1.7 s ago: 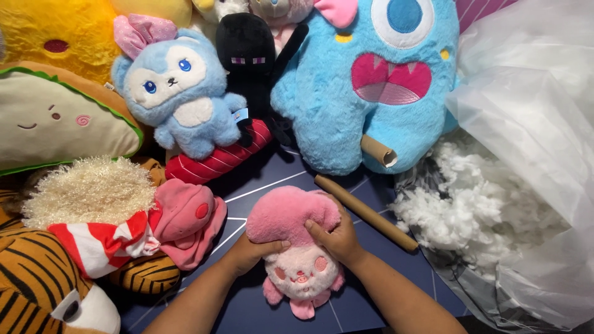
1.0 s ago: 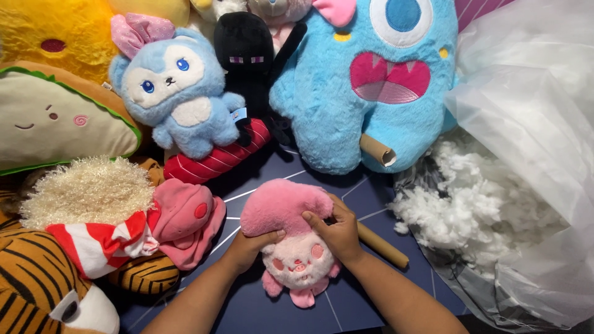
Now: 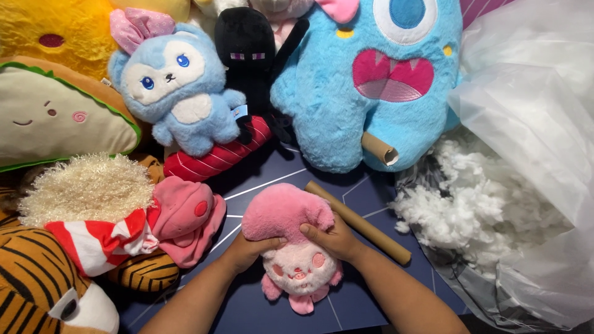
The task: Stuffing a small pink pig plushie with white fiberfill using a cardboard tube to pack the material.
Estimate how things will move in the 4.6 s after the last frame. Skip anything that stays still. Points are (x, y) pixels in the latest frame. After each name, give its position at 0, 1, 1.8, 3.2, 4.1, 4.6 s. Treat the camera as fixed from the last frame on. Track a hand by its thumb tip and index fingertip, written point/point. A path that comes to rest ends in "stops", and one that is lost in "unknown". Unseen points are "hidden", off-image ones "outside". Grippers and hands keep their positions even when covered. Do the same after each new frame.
right hand: (298, 229)/(293, 217) (295, 234)/(296, 213) (297, 235)/(303, 215) (311, 215)/(310, 195) (309, 214)/(311, 212) (319, 205)/(309, 195)

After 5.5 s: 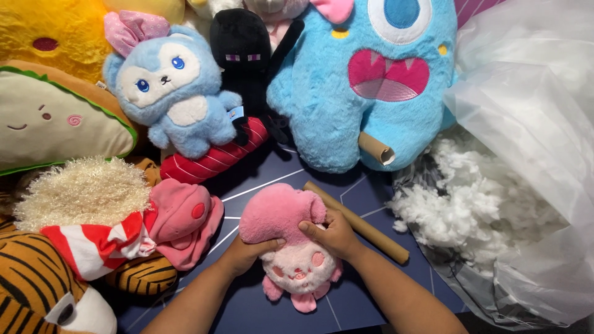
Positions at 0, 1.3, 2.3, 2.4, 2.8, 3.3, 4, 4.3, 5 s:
right hand: (300, 225)/(301, 223) (300, 233)/(298, 205) (318, 202)/(312, 199) (326, 199)/(317, 198) (301, 225)/(300, 204) (300, 230)/(307, 193) (301, 225)/(306, 189) (303, 225)/(301, 213) (303, 221)/(304, 197)

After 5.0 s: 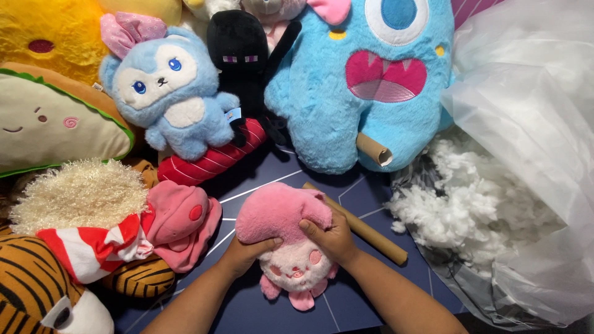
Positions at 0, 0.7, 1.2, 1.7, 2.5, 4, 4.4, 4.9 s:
small pink pig plushie: (290, 241) (291, 244) (291, 254) (291, 247) (291, 248) (297, 245) (293, 285) (292, 276)
left hand: (280, 244)/(278, 220) (282, 244)/(282, 222) (280, 252)/(283, 235) (282, 244)/(284, 222) (283, 246)/(284, 228) (269, 241)/(281, 222) (275, 252)/(291, 230) (272, 244)/(285, 224)
right hand: (301, 222)/(302, 198) (302, 226)/(305, 204) (306, 242)/(308, 237) (303, 226)/(306, 216) (298, 231)/(304, 228) (321, 211)/(314, 206) (286, 240)/(287, 244) (297, 216)/(288, 210)

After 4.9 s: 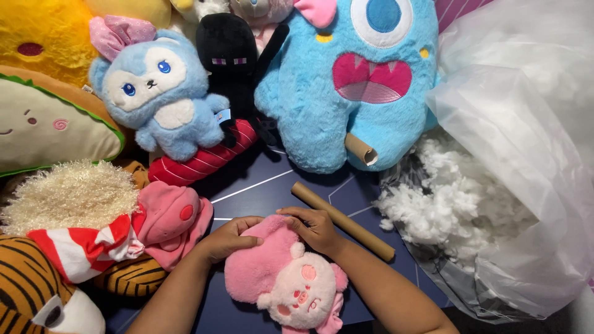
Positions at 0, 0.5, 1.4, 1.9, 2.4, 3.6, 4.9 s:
clump of white fiberfill: hidden hidden (411, 201) (403, 203) (379, 200) (261, 191) (271, 186)
left hand: (263, 243)/(276, 224) (266, 239)/(276, 229) (258, 238)/(261, 235) (259, 239)/(264, 237) (261, 238)/(265, 236) (260, 239)/(251, 237) (266, 232)/(263, 237)
right hand: (286, 215)/(278, 209) (290, 216)/(282, 205) (421, 221)/(437, 214) (387, 225)/(411, 195) (369, 217)/(390, 176) (277, 223)/(270, 194) (281, 210)/(283, 193)

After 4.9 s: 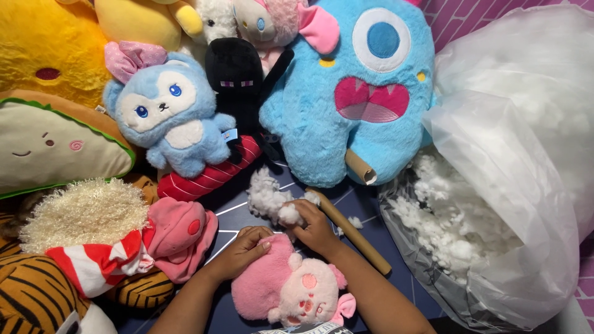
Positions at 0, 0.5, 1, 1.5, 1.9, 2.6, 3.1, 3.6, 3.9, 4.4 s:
clump of white fiberfill: (275, 199) (272, 213) (272, 211) (269, 210) (269, 210) (269, 210) (269, 210) (272, 215) (273, 213) (256, 209)
right hand: (284, 223)/(286, 206) (287, 228)/(282, 237) (282, 249)/(280, 245) (284, 240)/(283, 231) (278, 244)/(272, 245) (278, 246)/(281, 254) (270, 272)/(286, 270) (287, 250)/(286, 214) (283, 226)/(282, 219) (280, 237)/(278, 226)

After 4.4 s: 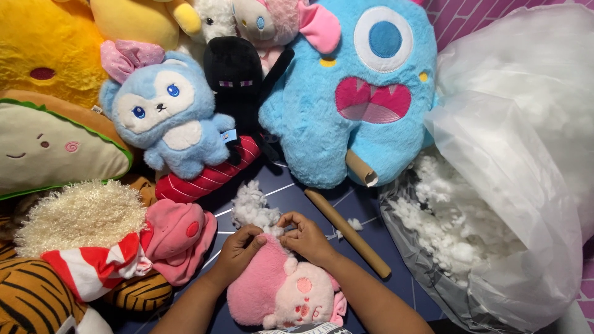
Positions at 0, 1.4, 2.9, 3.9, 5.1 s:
clump of white fiberfill: (256, 210) (263, 213) (275, 226) (272, 221) (278, 235)
right hand: (281, 239)/(278, 227) (270, 274)/(275, 274) (282, 244)/(269, 237) (283, 248)/(279, 247) (285, 241)/(271, 228)

